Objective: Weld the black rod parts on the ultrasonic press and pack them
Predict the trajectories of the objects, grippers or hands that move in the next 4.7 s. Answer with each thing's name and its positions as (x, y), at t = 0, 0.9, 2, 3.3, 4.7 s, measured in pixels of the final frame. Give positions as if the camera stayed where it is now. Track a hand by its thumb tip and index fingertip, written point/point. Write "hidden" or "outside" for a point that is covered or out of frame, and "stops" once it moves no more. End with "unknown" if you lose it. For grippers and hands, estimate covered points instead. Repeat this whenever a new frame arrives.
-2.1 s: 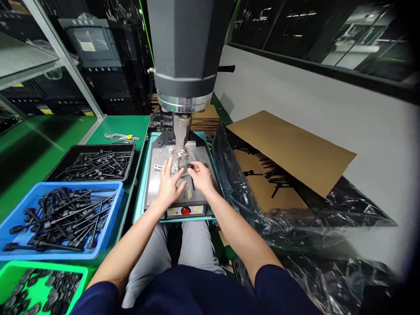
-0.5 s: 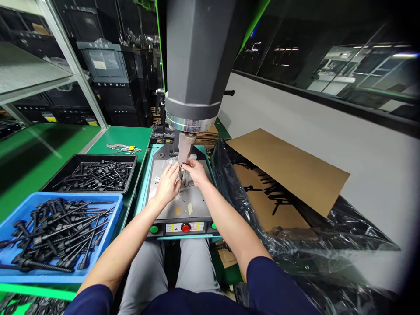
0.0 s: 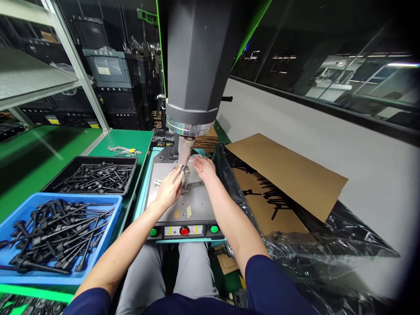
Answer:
black plastic rod with round head: (183, 170) (183, 170) (183, 170) (183, 170) (189, 183)
left hand: (179, 185)/(185, 173) (177, 193)/(184, 185) (153, 231)/(141, 218) (170, 206)/(163, 194) (176, 180)/(176, 182)
right hand: (197, 158)/(202, 158) (197, 166)/(200, 166) (216, 230)/(225, 216) (219, 221)/(223, 214) (187, 183)/(186, 178)

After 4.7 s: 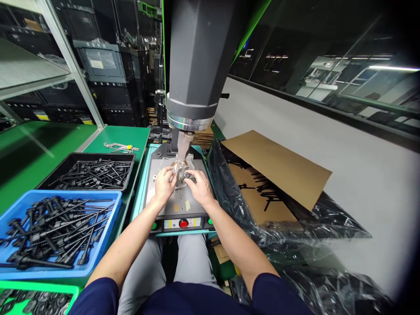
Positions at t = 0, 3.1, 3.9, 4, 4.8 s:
black plastic rod with round head: hidden (256, 193) (185, 224) (185, 227) (189, 225)
small black round cap: hidden (140, 240) (176, 218) (174, 218) (183, 209)
left hand: (175, 175)/(175, 177) (141, 244)/(140, 236) (172, 220)/(170, 215) (172, 219)/(170, 216) (183, 210)/(182, 207)
right hand: (186, 178)/(185, 173) (251, 196)/(253, 189) (187, 229)/(185, 234) (186, 230)/(184, 235) (185, 215)/(180, 213)

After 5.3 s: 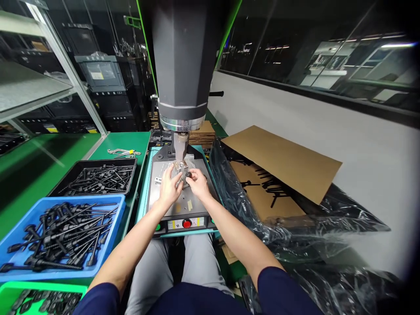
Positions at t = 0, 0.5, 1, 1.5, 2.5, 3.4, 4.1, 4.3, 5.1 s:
black plastic rod with round head: (189, 176) (181, 165) (177, 163) (178, 164) (179, 168) stops
small black round cap: (188, 174) (183, 165) (181, 163) (181, 164) (181, 164) (181, 164) hidden hidden hidden
left hand: (181, 181)/(182, 173) (176, 172)/(179, 164) (174, 170)/(179, 163) (174, 171)/(179, 164) (178, 179)/(182, 179) (155, 220)/(147, 210) (156, 226)/(146, 213) (156, 226)/(146, 214) (179, 189)/(179, 180)
right hand: (187, 178)/(187, 172) (181, 169)/(181, 163) (181, 165)/(179, 163) (178, 164)/(182, 162) (203, 158)/(210, 161) (217, 213)/(223, 202) (217, 220)/(224, 206) (216, 220)/(224, 205) (191, 186)/(188, 182)

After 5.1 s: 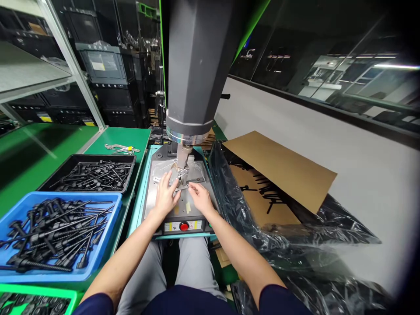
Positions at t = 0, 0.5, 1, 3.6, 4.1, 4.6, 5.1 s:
small black round cap: hidden hidden hidden (82, 284) (151, 248) (164, 232) (168, 243)
left hand: (179, 190)/(179, 181) (177, 183)/(179, 171) (174, 182)/(177, 174) (92, 288)/(93, 276) (161, 249)/(158, 243) (170, 236)/(168, 224) (170, 251)/(169, 236)
right hand: (190, 188)/(188, 184) (183, 169)/(184, 163) (185, 177)/(185, 171) unknown

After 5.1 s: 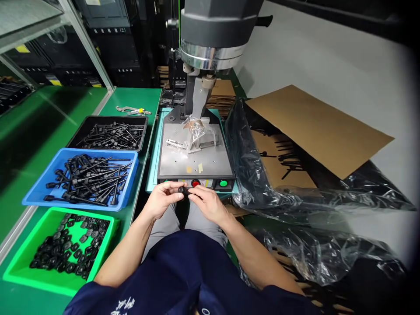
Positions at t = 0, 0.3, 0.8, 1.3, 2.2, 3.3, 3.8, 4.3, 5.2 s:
black plastic rod with round head: (190, 192) (194, 196) (209, 195) (205, 143) (200, 117) (198, 121) stops
small black round cap: (182, 190) (186, 193) (194, 181) (202, 137) (198, 121) stops
clear plastic film: (196, 133) (196, 133) (196, 133) (195, 130) (190, 120) (196, 126) (198, 128) (197, 132) (195, 132)
left hand: (184, 197)/(183, 186) (185, 199)/(186, 187) (192, 184)/(193, 176) (194, 153)/(198, 138) (190, 137)/(195, 122) (193, 141)/(200, 131) (197, 144)/(204, 138) (199, 147)/(203, 146) (178, 163)/(182, 156)
right hand: (190, 195)/(186, 196) (192, 199)/(191, 206) (194, 184)/(188, 183) (199, 141)/(200, 135) (193, 126)/(196, 121) (212, 120)/(210, 117) (224, 127)/(221, 123) (211, 143)/(213, 138) (229, 167)/(229, 160)

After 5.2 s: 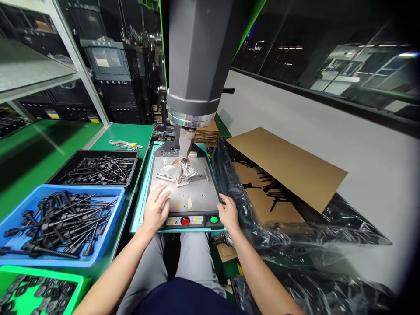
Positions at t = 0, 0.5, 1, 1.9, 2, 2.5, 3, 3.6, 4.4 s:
black plastic rod with round head: (184, 164) (184, 164) (184, 164) (184, 164) (184, 164) (184, 164) (186, 164) (178, 202) hidden
small black round cap: (184, 161) (184, 161) (184, 161) (184, 161) (184, 161) (184, 161) (187, 162) (182, 187) hidden
left hand: (167, 200)/(170, 193) (152, 218)/(146, 209) (154, 221)/(145, 209) (153, 219)/(146, 209) (158, 215)/(154, 207) (178, 189)/(180, 175) (176, 180)/(178, 168) (180, 212)/(183, 205) (65, 275)/(60, 269)
right hand: (218, 203)/(217, 195) (216, 219)/(222, 206) (216, 220)/(222, 206) (220, 214)/(222, 207) (218, 209)/(216, 205) (187, 170)/(188, 160) (186, 166)/(185, 162) (180, 191)/(181, 184) unknown

